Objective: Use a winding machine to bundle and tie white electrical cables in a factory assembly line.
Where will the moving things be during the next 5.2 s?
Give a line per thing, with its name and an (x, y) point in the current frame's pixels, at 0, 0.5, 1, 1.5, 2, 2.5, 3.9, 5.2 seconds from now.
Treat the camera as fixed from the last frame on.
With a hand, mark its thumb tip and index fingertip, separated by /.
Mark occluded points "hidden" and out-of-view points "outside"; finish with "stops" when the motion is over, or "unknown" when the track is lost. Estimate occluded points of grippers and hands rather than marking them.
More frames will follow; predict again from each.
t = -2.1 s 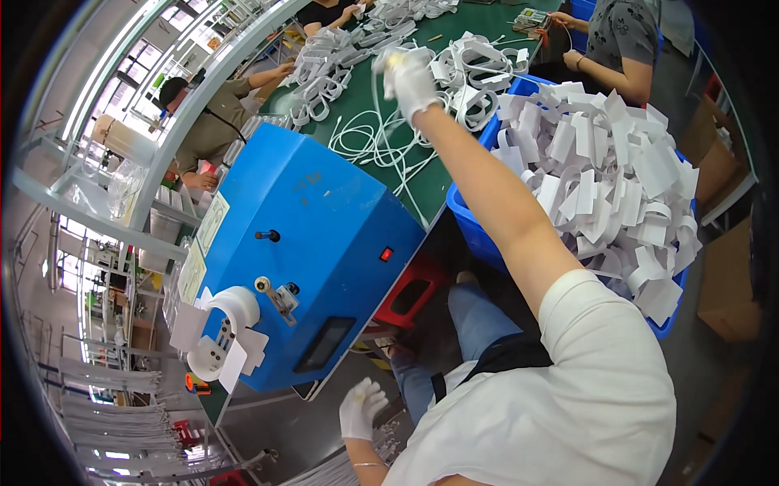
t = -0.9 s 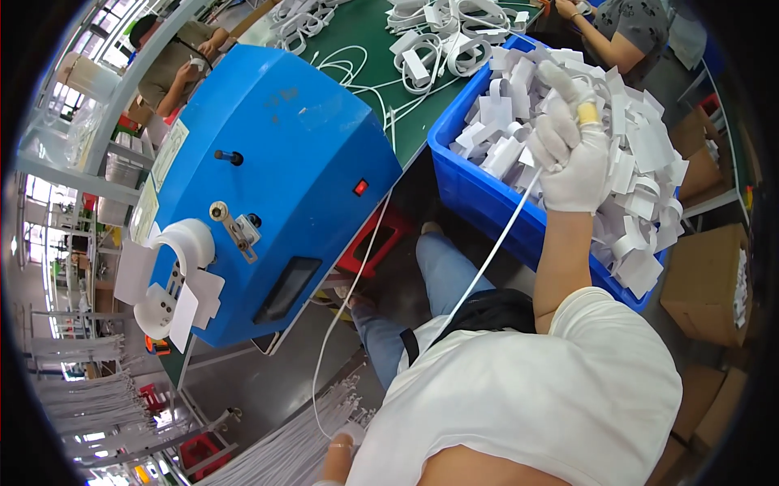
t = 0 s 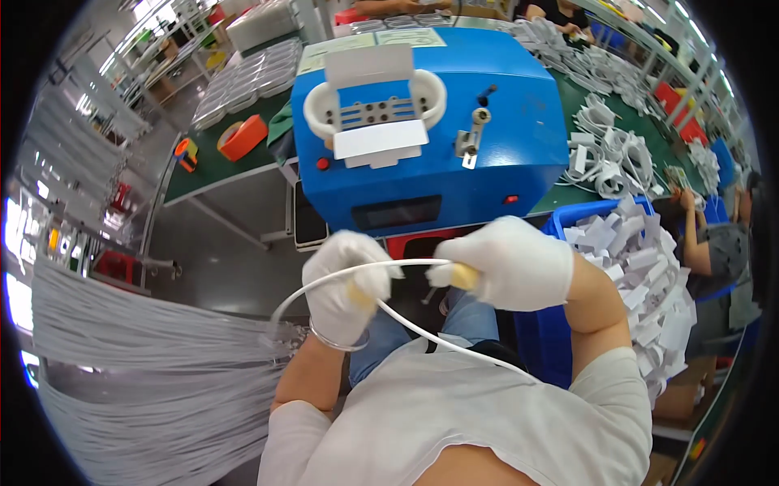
long white electrical cable: (402, 262) (426, 193) (440, 207) (465, 222) (502, 255) (526, 248) (499, 118) (440, 182)
left hand: (393, 276)/(393, 261) (305, 183)/(319, 190) (311, 124)/(309, 126) (324, 137)/(312, 135) (337, 308)/(337, 309) (429, 314)/(433, 312) (497, 302)/(506, 293) (386, 224)/(396, 206)
right hand: (457, 282)/(451, 278) (540, 204)/(542, 210) (560, 165)/(560, 169) (580, 104)/(575, 106) (579, 95)/(574, 94) (598, 123)/(594, 122) (540, 154)/(531, 144) (527, 215)/(534, 220)

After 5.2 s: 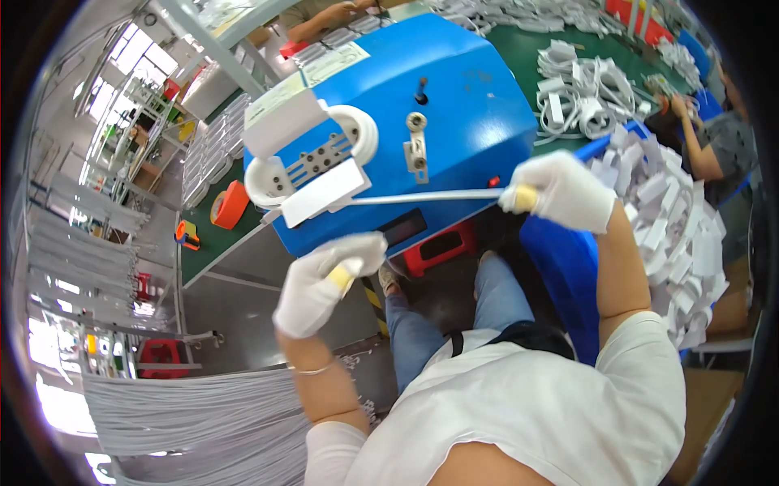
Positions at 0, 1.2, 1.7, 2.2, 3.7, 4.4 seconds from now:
long white electrical cable: (408, 197) (329, 130) (310, 132) (318, 122) (339, 222) (259, 290)
left hand: (361, 264)/(369, 239) (142, 168)/(152, 159) (141, 141)/(143, 142) (158, 59)/(164, 52) (445, 353)/(456, 348) (181, 224)/(188, 194)
right hand: (507, 200)/(517, 201) (424, 107)/(420, 104) (353, 117)/(333, 109) (334, 114)/(335, 108) (380, 272)/(369, 276) (392, 247)/(385, 217)

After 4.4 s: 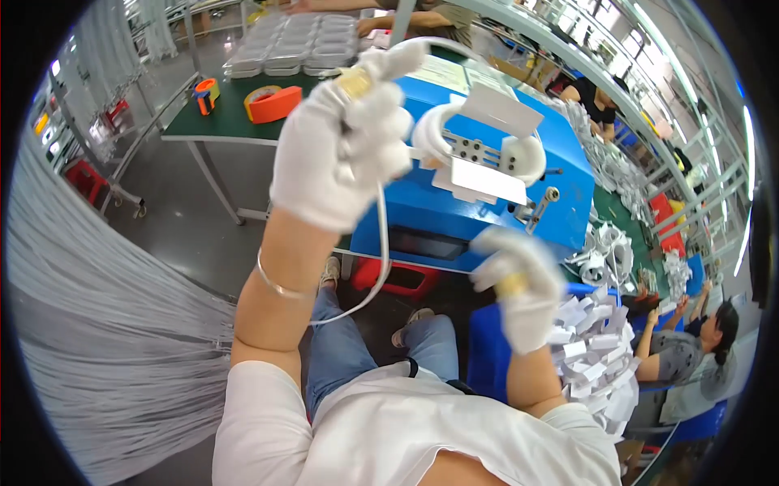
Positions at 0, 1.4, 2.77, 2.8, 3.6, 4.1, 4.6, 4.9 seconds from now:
long white electrical cable: (382, 213) (498, 142) (424, 128) (421, 128) (430, 146) (517, 223) (494, 172) (488, 180)
left hand: (365, 75)/(418, 66) outside/(500, 10) (341, 141)/(373, 140) (344, 147)/(373, 147) (461, 189)/(488, 203) (482, 282)/(481, 277) (510, 55)/(518, 62) (492, 30)/(507, 34)
right hand: (492, 263)/(495, 237) (515, 136)/(510, 136) (589, 164)/(578, 153) (590, 179)/(578, 169) (462, 313)/(440, 300) (572, 257)/(566, 269) (584, 155)/(587, 158) (589, 186)/(591, 192)

